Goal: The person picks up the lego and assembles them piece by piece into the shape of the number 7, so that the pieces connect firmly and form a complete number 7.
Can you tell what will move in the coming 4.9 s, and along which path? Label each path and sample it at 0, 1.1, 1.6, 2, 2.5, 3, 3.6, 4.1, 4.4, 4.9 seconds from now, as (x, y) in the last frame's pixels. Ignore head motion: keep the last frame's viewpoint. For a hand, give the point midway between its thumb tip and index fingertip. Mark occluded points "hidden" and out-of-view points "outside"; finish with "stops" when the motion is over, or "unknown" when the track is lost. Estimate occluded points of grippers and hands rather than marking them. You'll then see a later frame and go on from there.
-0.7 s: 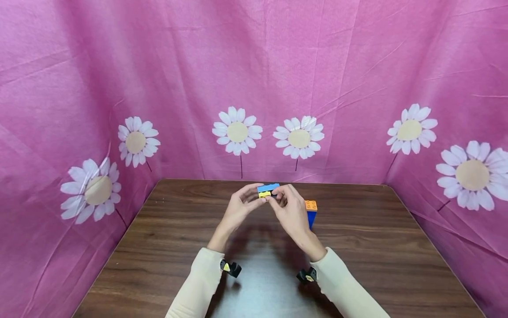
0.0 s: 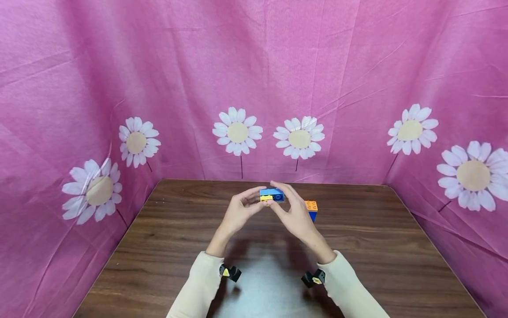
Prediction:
long sky-blue lego brick: (271, 193) (273, 199) (273, 200) (273, 201) (273, 201) (269, 204) stops
dark blue lego tower with orange top: (313, 213) (313, 213) (313, 213) (313, 213) (313, 213) (313, 213) (313, 213) (313, 213) (306, 216) (299, 217)
right hand: (275, 193) (274, 200) (275, 201) (275, 203) (274, 202) (272, 206) (293, 202) (312, 205) (312, 209) (303, 211)

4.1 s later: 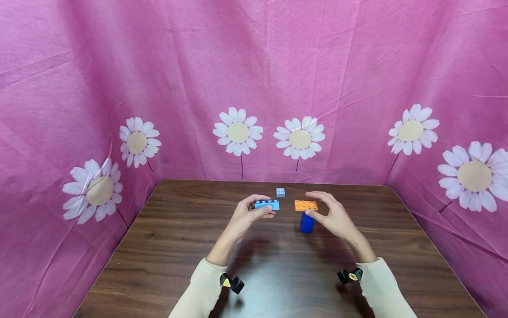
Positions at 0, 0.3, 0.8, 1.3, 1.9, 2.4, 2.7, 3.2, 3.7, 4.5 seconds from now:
dark blue lego tower with orange top: (307, 216) (306, 216) (299, 217) (286, 219) stops
right hand: (312, 205) (312, 209) (303, 211) (287, 212) (283, 211) stops

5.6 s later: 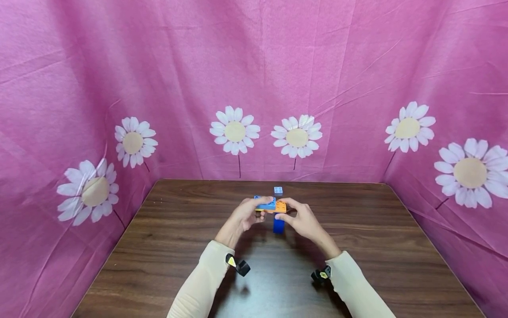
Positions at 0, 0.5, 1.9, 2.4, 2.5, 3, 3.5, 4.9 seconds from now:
right hand: (281, 210) (281, 210) (290, 191) (284, 191) (283, 193) (284, 199) (284, 199) (286, 195)

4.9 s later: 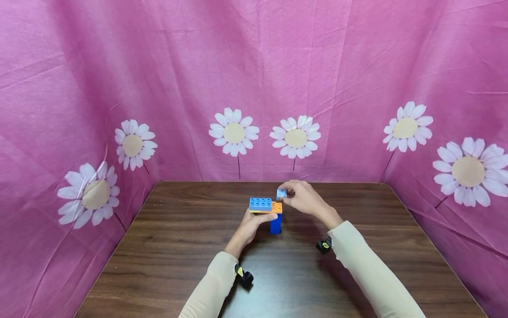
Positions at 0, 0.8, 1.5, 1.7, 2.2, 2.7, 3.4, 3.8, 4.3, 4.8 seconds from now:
right hand: (285, 196) (284, 194) (280, 202) (280, 202) (280, 204) (280, 204) (281, 204) (281, 205) (281, 205) (281, 216)

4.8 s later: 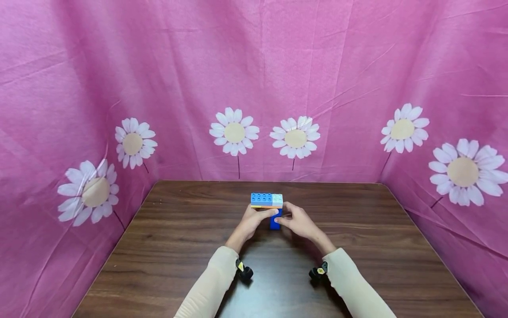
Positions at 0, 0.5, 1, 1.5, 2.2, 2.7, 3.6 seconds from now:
long sky-blue lego brick: (261, 199) (262, 198) (262, 198) (262, 193) (267, 189) stops
small yellow lego brick: (256, 206) (256, 206) (258, 205) (257, 199) (263, 194) stops
dark blue lego tower with orange top: (275, 216) (276, 216) (276, 215) (277, 214) (280, 209) stops
small pale blue lego brick: (277, 200) (277, 199) (277, 199) (277, 193) (279, 190) stops
left hand: (281, 208) (270, 206) (255, 201) (257, 194) (264, 193) (266, 195) (266, 198)
right hand: (280, 215) (281, 216) (281, 215) (283, 214) (290, 208) stops

